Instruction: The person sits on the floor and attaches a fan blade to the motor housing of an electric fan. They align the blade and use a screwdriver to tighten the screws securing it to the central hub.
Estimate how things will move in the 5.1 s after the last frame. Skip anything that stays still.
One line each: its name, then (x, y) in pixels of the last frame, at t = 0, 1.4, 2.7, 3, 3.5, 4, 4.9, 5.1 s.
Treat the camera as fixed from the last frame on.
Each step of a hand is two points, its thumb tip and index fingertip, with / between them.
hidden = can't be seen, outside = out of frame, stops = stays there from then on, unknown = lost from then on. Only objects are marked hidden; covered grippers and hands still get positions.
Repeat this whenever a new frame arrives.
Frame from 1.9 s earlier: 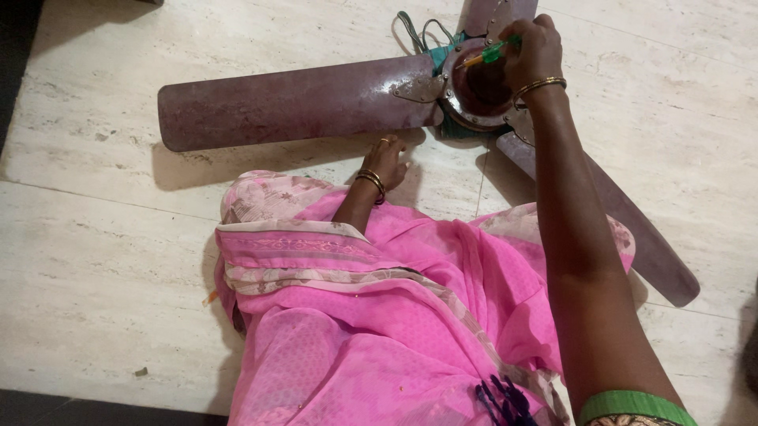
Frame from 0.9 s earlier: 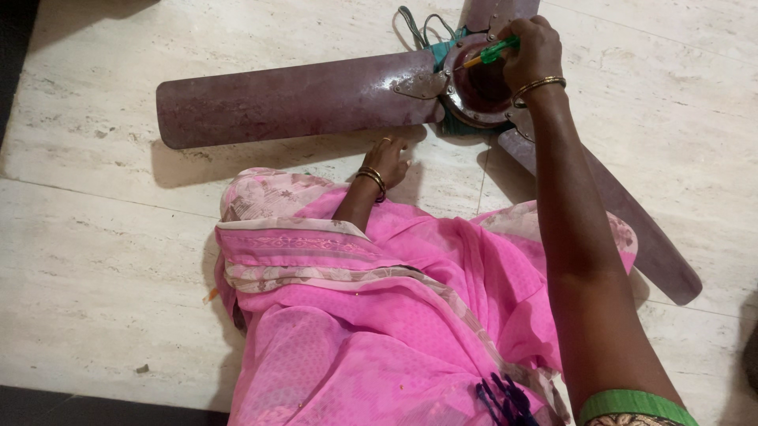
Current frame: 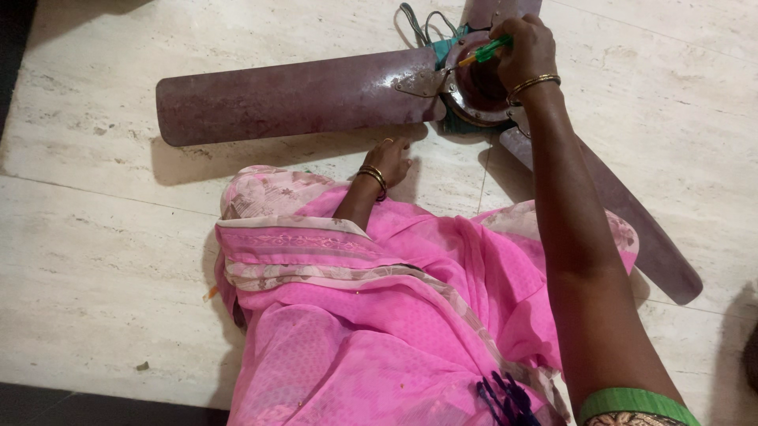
green-handled screwdriver: (483, 53) (475, 51) (510, 140) (494, 161) (496, 163) (493, 167) (554, 157) (566, 145)
right hand: (503, 45)/(497, 36) (484, 43)/(489, 33) (521, 140)/(530, 125) (501, 161)/(507, 147) (496, 162)/(505, 149) (482, 168)/(493, 157) (566, 154)/(586, 147) (580, 142)/(602, 133)

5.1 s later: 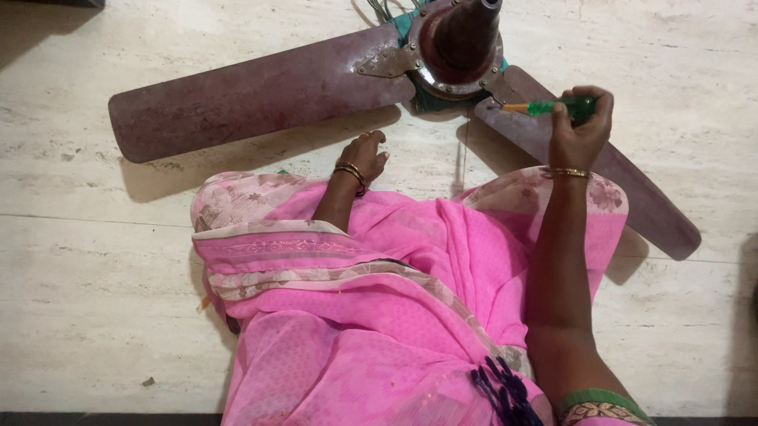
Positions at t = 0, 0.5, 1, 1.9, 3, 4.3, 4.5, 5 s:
green-handled screwdriver: (541, 108) (509, 76) (506, 76) (544, 65) (533, 52) stops
right hand: (556, 103)/(577, 91) (521, 72)/(537, 56) (502, 68)/(530, 56) (550, 61)/(573, 47) (545, 35)/(567, 30) (551, 34)/(569, 23) (563, 30)/(580, 27) (556, 45)/(570, 30)

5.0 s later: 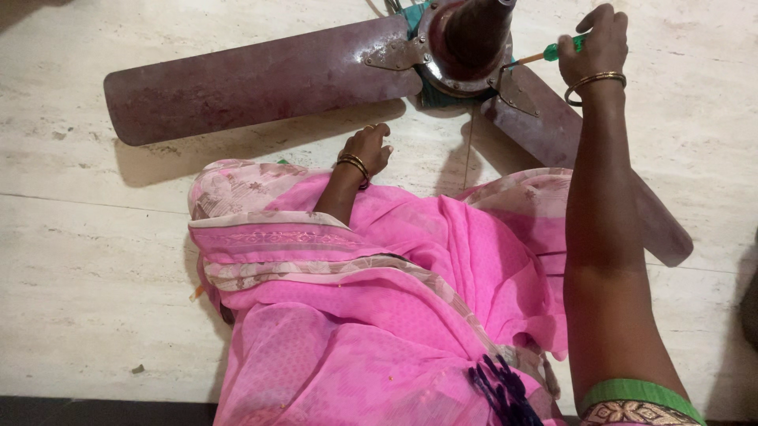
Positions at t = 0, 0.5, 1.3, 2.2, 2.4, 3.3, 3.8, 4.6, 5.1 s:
green-handled screwdriver: (552, 52) (554, 53) (544, 73) (555, 73) (550, 72) (544, 73) (540, 70) (537, 67) (546, 69)
right hand: (571, 44)/(587, 30) (569, 54)/(570, 45) (560, 72)/(567, 62) (574, 73)/(581, 63) (569, 71)/(576, 64) (561, 71)/(568, 66) (557, 59)/(572, 56) (555, 57)/(555, 63) (559, 50)/(587, 51)

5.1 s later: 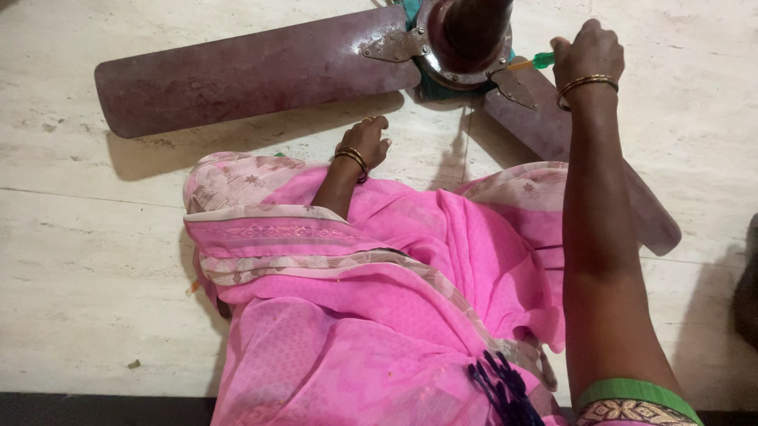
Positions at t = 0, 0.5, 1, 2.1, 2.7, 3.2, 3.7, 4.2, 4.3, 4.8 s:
green-handled screwdriver: (542, 60) (537, 58) (538, 61) (539, 58) (539, 66) (459, 131) (417, 128) (410, 129) stops
left hand: (388, 143)/(383, 127) (389, 143)/(384, 127) (389, 143)/(384, 128) (389, 144)/(384, 128) (389, 145)/(384, 129) (421, 157)/(417, 121) (423, 141)/(416, 137) (416, 140)/(409, 134) stops
right hand: (555, 41)/(583, 42) (547, 59)/(558, 50) (549, 51)/(577, 36) (559, 57)/(559, 41) (566, 64)/(561, 51) (461, 124)/(463, 108) (463, 113)/(468, 99) (521, 69)/(525, 72) (514, 67)/(520, 68) (502, 65)/(513, 69)

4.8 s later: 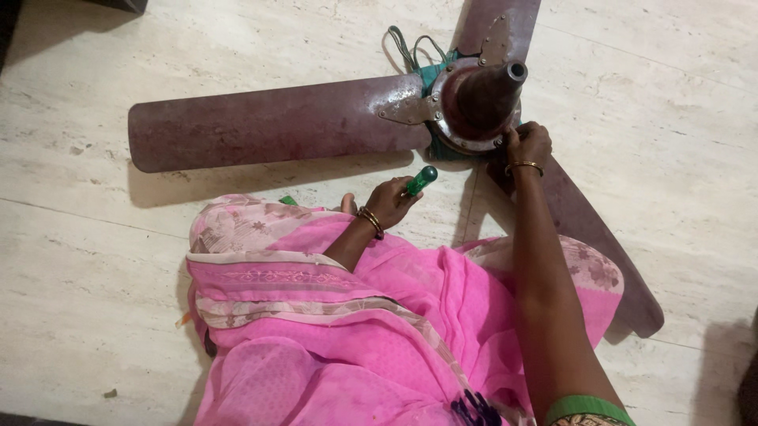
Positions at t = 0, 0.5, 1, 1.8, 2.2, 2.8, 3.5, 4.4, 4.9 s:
green-handled screwdriver: (418, 183) (419, 185) (428, 192) (560, 136) (557, 135) (553, 136) (559, 125) stops
right hand: (509, 130)/(519, 135) (512, 129)/(520, 133) (438, 205)/(437, 178) (583, 143)/(591, 133) (582, 146)/(584, 136) (584, 150)/(577, 138) (579, 116)/(584, 109) (581, 104)/(603, 92) (574, 119)/(575, 110)

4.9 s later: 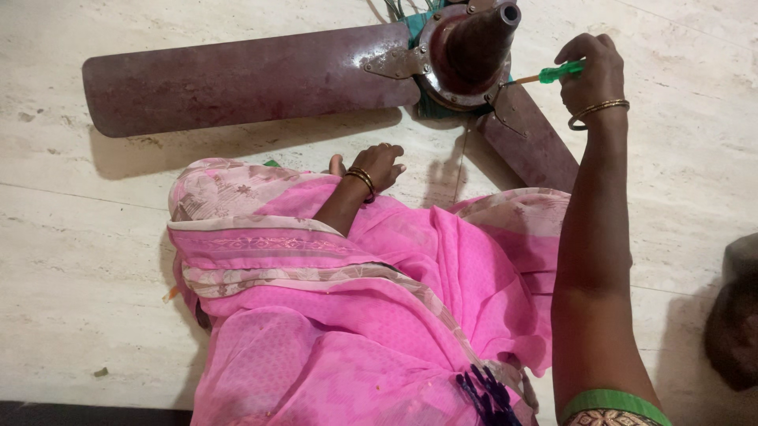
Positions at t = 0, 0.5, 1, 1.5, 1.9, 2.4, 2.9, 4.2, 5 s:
green-handled screwdriver: (550, 75) (554, 79) (553, 80) (540, 96) (465, 141) (425, 133) (423, 135) stops
left hand: (403, 168)/(399, 155) (403, 168)/(399, 155) (403, 167)/(400, 154) (403, 167)/(399, 154) (415, 164)/(414, 128) (407, 150)/(414, 145) stops
right hand: (563, 73)/(564, 64) (567, 69)/(583, 58) (563, 77)/(578, 63) (554, 98)/(566, 88) (479, 137)/(484, 128) (513, 107)/(515, 105) (504, 88)/(512, 90) (506, 85)/(513, 86) (506, 85)/(512, 82)

